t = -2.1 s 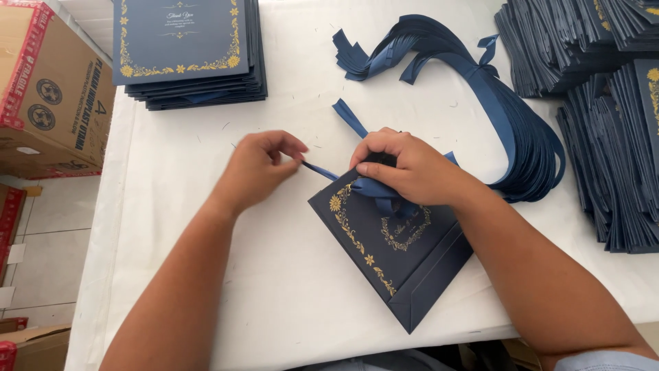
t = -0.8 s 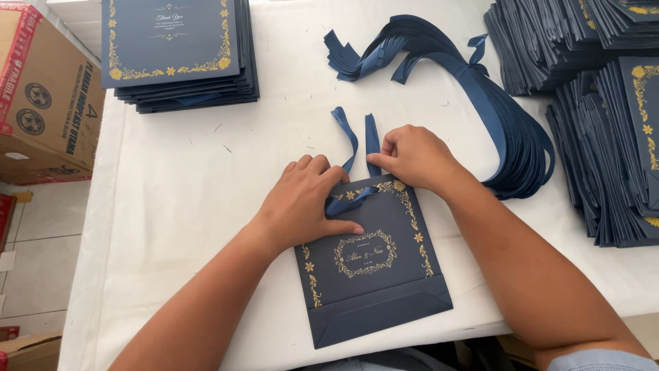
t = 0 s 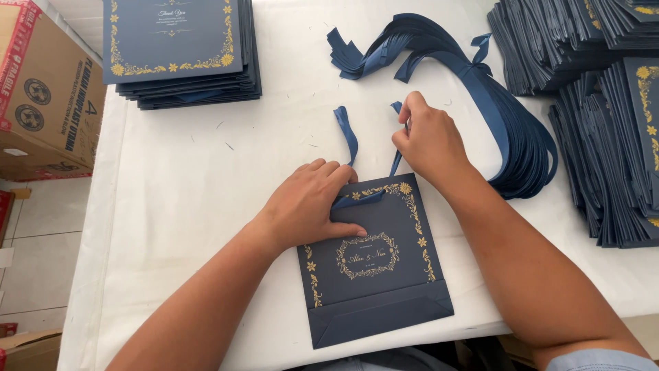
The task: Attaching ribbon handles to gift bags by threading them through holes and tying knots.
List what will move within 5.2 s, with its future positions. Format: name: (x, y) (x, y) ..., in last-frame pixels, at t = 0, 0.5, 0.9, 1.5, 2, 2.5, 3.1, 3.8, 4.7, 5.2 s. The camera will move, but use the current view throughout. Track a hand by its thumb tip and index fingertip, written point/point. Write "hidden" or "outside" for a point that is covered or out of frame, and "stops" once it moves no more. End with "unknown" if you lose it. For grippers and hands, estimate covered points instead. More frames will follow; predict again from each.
navy gift bag with gold floral border: (371, 261) (370, 261) (369, 260) (371, 260) (367, 265) (367, 267) (370, 265) (370, 265) (358, 249) (353, 249)
blue satin ribbon: (358, 199) (359, 198) (352, 190) (355, 194) (359, 200) (365, 198) (360, 202) (367, 153) (366, 145) (366, 147)
left hand: (363, 235)/(353, 186) (348, 196)/(343, 189) (337, 186)/(328, 191) (369, 198)/(341, 185) (368, 221)/(348, 188) (371, 239)/(365, 189) (351, 174)/(328, 174) (356, 124)/(348, 98) (351, 100)/(344, 52) (368, 125)/(364, 106)
right hand: (408, 132)/(405, 124) (379, 210)/(378, 194) (372, 185)/(372, 187) (385, 159)/(404, 164) (375, 150)/(403, 155) (362, 139)/(372, 145) (361, 150)/(374, 156) (374, 119)/(387, 87) (373, 110)/(369, 119) (379, 109)/(368, 119)

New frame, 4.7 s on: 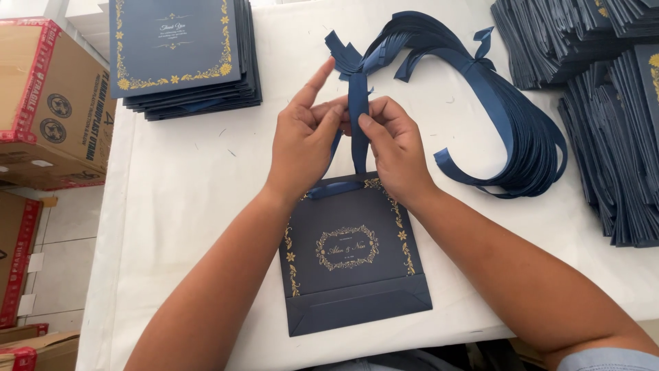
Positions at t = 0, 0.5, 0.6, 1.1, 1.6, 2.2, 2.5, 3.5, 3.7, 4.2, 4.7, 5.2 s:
navy gift bag with gold floral border: (353, 254) (350, 253) (350, 253) (350, 253) (350, 253) (350, 253) (350, 253) (350, 253) (350, 253) (344, 232) (342, 229) (328, 231)
blue satin ribbon: (357, 149) (359, 151) (360, 150) (354, 151) (353, 151) (336, 155) (327, 156) (319, 145) (310, 148) (310, 137) (312, 153) (300, 152)
left hand: (340, 106)/(332, 59) (360, 129)/(356, 110) (346, 117)/(339, 109) (351, 115)/(353, 113) (357, 110)/(354, 104) (300, 120)/(298, 117) (306, 134)/(310, 114) (296, 121)/(301, 122) (283, 116)/(295, 117) (278, 115)/(284, 124) (303, 154)/(289, 126) (294, 163)/(267, 101)
right hand: (362, 115)/(359, 124) (369, 114)/(359, 124) (373, 112)/(368, 119) (353, 121)/(353, 126) (353, 110)/(366, 104) (324, 120)/(324, 124) (316, 133)/(311, 135) (298, 150)/(307, 128) (314, 139)/(310, 136) (324, 134)/(307, 131) (313, 149)/(310, 154) (313, 156)/(316, 158)

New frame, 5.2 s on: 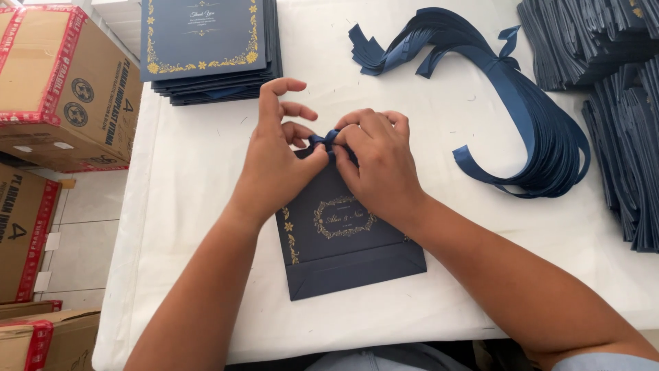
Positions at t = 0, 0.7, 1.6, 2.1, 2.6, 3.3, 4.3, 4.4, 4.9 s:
navy gift bag with gold floral border: (347, 221) (350, 228) (356, 233) (358, 228) (358, 228) (359, 234) (367, 239) (366, 237) (358, 239)
blue satin ribbon: (325, 140) (334, 135) (334, 145) (343, 138) (348, 137) (339, 135) (339, 131) (342, 129) (346, 143)
left hand: (319, 150)/(297, 87) (327, 137)/(320, 84) (310, 127)/(300, 80) (327, 117)/(328, 113) (341, 132)/(345, 116) (324, 127)/(331, 126) (330, 124)/(334, 121) (331, 121)/(330, 109) (344, 130)/(343, 126)
right hand: (337, 145)/(340, 147) (338, 141)/(338, 143) (340, 132)/(342, 130) (355, 122)/(353, 119) (355, 128)/(352, 124) (344, 133)/(346, 132) (347, 125)/(341, 138) (352, 121)/(344, 129) (346, 125)/(352, 122)

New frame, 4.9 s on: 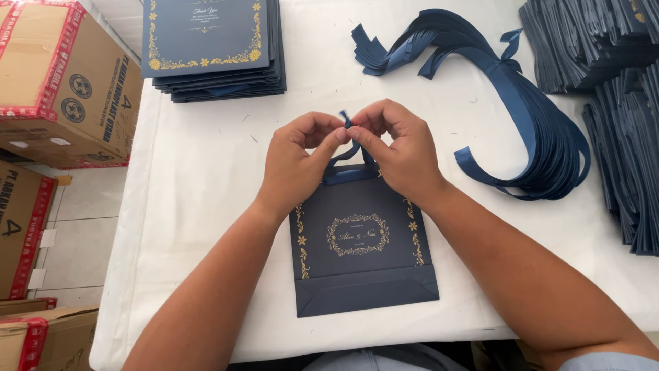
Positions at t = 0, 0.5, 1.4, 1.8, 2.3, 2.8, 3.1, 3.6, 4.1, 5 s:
navy gift bag with gold floral border: (361, 238) (361, 238) (361, 238) (361, 238) (361, 238) (361, 238) (361, 238) (361, 238) (361, 238) (379, 230)
blue satin ribbon: (348, 144) (339, 154) (349, 155) (349, 144) (350, 144) (348, 153) (350, 156) (352, 140) (347, 144) (386, 143)
left hand: (346, 131)/(345, 127) (346, 130)/(347, 129) (353, 146)/(355, 144) (352, 141)/(349, 137) (351, 137)/(352, 142) (354, 143)/(352, 146) (355, 144)/(354, 147) (352, 140)/(350, 142) (351, 132)/(349, 136) (330, 208)/(318, 173)
right hand: (348, 126)/(354, 123) (338, 143)/(352, 107) (356, 139)/(356, 133) (361, 127)/(359, 129) (353, 135)/(356, 113) (358, 138)/(360, 135) (357, 142)/(356, 140) (364, 138)/(360, 122) (359, 119)/(358, 123) (436, 117)/(426, 90)

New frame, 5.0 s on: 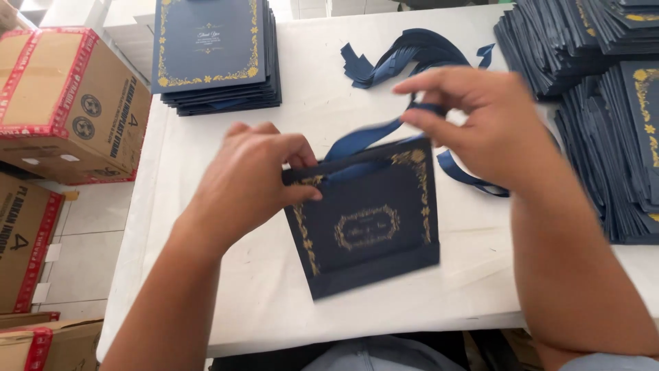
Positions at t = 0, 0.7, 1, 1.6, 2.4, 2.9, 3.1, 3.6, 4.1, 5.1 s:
navy gift bag with gold floral border: (366, 221) (382, 185) (408, 200) (361, 192) stops
blue satin ribbon: (366, 139) hidden hidden (350, 172) hidden hidden hidden hidden hidden hidden
blue satin ribbon: hidden hidden hidden hidden hidden hidden hidden (539, 53) (348, 175) (451, 174)
left hand: (319, 201)/(309, 169) (368, 262)/(376, 253) (384, 277)/(393, 275) (311, 187)/(296, 190) (329, 186)/(281, 139) (421, 129)/(425, 93) (458, 110)/(481, 85) (480, 104)/(497, 62) (338, 110)/(346, 75) (335, 198)/(343, 167)
right hand: (406, 115)/(397, 93) (382, 228)/(383, 231) (396, 240)/(395, 241) (416, 217)/(416, 168) (471, 108)/(487, 109) (490, 100)/(502, 98) (501, 98)/(508, 100) (564, 47)/(555, 58) (395, 179)/(394, 170) (550, 228)/(594, 135)

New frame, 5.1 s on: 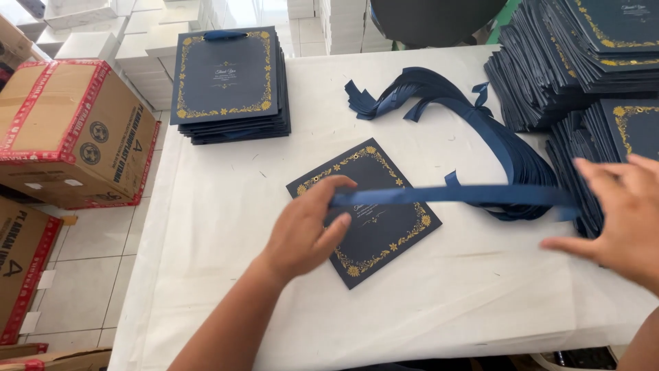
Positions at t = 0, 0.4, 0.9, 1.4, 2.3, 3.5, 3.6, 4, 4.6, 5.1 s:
blue satin ribbon: (453, 194) (507, 252) (471, 221) (464, 215) (471, 215) (469, 226) (469, 226) (469, 228) (468, 226) (480, 221)
left hand: (346, 216)/(353, 188) (367, 224)/(373, 197) (352, 204)/(339, 171) (357, 205)/(345, 174) (351, 207)/(354, 201) (349, 210)/(354, 206) (350, 212)/(354, 208) (350, 216)/(355, 210) (352, 207)/(357, 204) (355, 187)/(344, 152)
right hand: (546, 245)/(580, 159) (365, 218)/(348, 184) (378, 191)/(374, 182) (357, 214)/(353, 197) (364, 204)/(361, 205) (362, 207)/(361, 210) (360, 206)/(361, 208) (360, 203)/(359, 210) (362, 203)/(361, 207) (378, 184)/(380, 187)

